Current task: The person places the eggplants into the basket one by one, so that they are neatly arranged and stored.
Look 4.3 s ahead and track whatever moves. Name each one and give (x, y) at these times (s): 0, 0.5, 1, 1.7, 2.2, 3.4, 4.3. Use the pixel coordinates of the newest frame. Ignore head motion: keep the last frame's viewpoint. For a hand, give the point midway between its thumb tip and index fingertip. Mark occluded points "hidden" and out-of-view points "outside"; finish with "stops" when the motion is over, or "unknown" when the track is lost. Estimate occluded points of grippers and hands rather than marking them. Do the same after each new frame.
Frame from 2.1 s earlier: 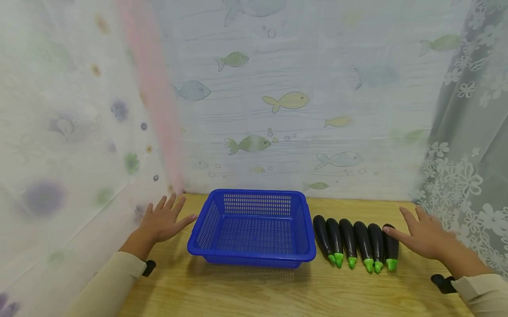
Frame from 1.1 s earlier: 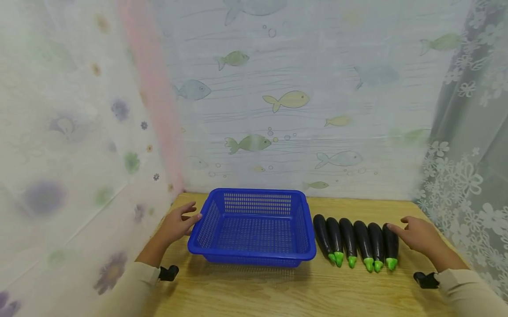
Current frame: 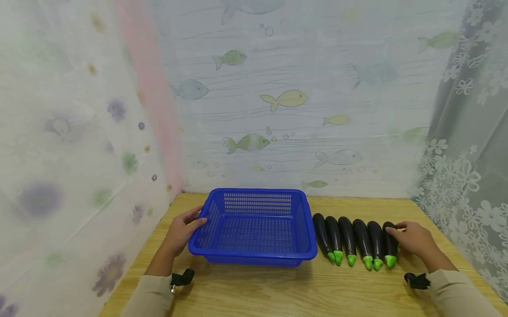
blue plastic basket: (254, 228) (257, 230) (260, 231) stops
dark eggplant with green stem: (390, 243) (393, 242) (387, 234) (369, 223) (348, 216) (292, 210) (263, 210)
right hand: (389, 227) (392, 224) (388, 216) (369, 205) (345, 197) (291, 194) (261, 194)

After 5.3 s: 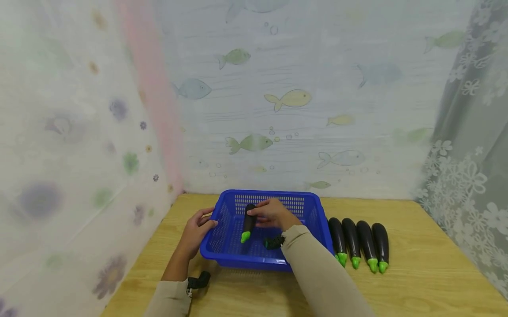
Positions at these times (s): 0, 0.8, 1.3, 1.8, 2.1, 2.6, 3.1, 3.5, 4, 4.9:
dark eggplant with green stem: (248, 222) (245, 233) (241, 233) (242, 235) (242, 234) (238, 233) (233, 234) stops
right hand: (249, 209) (246, 221) (242, 220) (242, 222) (242, 225) (240, 226) (239, 228) (239, 227) (246, 224) (247, 211)

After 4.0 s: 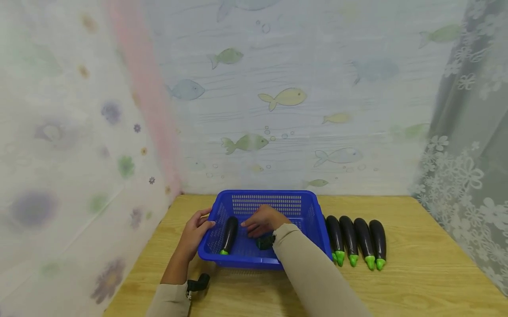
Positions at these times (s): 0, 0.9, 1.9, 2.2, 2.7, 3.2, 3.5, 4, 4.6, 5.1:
right hand: (243, 224) (244, 212) (297, 202) (314, 200) (341, 203) (365, 207) (375, 211) (382, 219) (375, 225) (375, 228)

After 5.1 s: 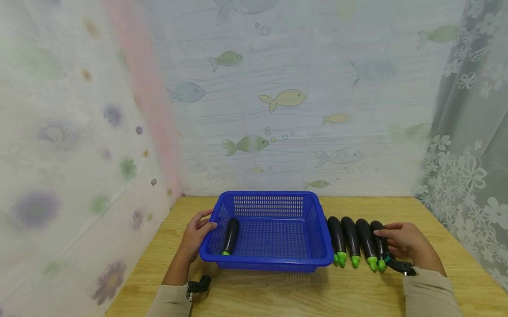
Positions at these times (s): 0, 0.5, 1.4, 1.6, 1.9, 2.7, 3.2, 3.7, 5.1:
dark eggplant with green stem: (380, 244) (381, 245) (376, 236) (374, 234) (370, 230) (356, 224) (346, 220) (335, 219) (301, 216)
right hand: (377, 229) (378, 228) (377, 220) (374, 217) (370, 212) (355, 205) (346, 202) (334, 201) (300, 198)

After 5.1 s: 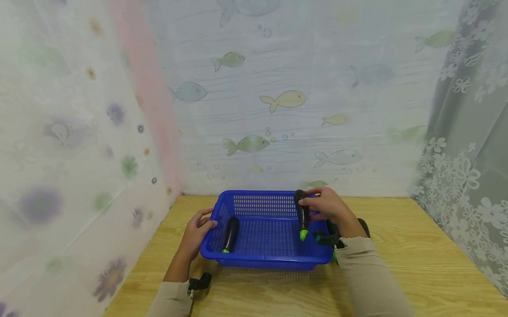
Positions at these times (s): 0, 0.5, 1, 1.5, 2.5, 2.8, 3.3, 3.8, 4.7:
dark eggplant with green stem: (302, 213) (285, 218) (269, 218) (261, 223) (258, 231) (256, 234) (251, 236) (247, 237) (246, 237)
right hand: (299, 197) (283, 201) (267, 203) (259, 209) (257, 218) (254, 221) (251, 227) stops

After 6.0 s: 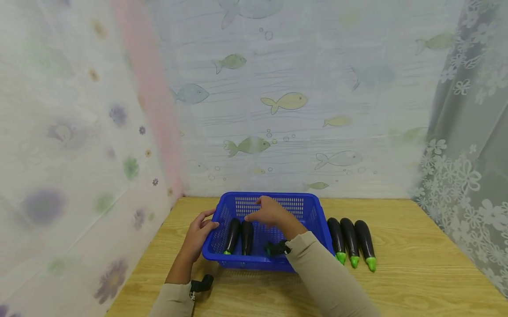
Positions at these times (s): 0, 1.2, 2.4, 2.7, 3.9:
right hand: (249, 210) (273, 200) (302, 200) (312, 201) (352, 210)

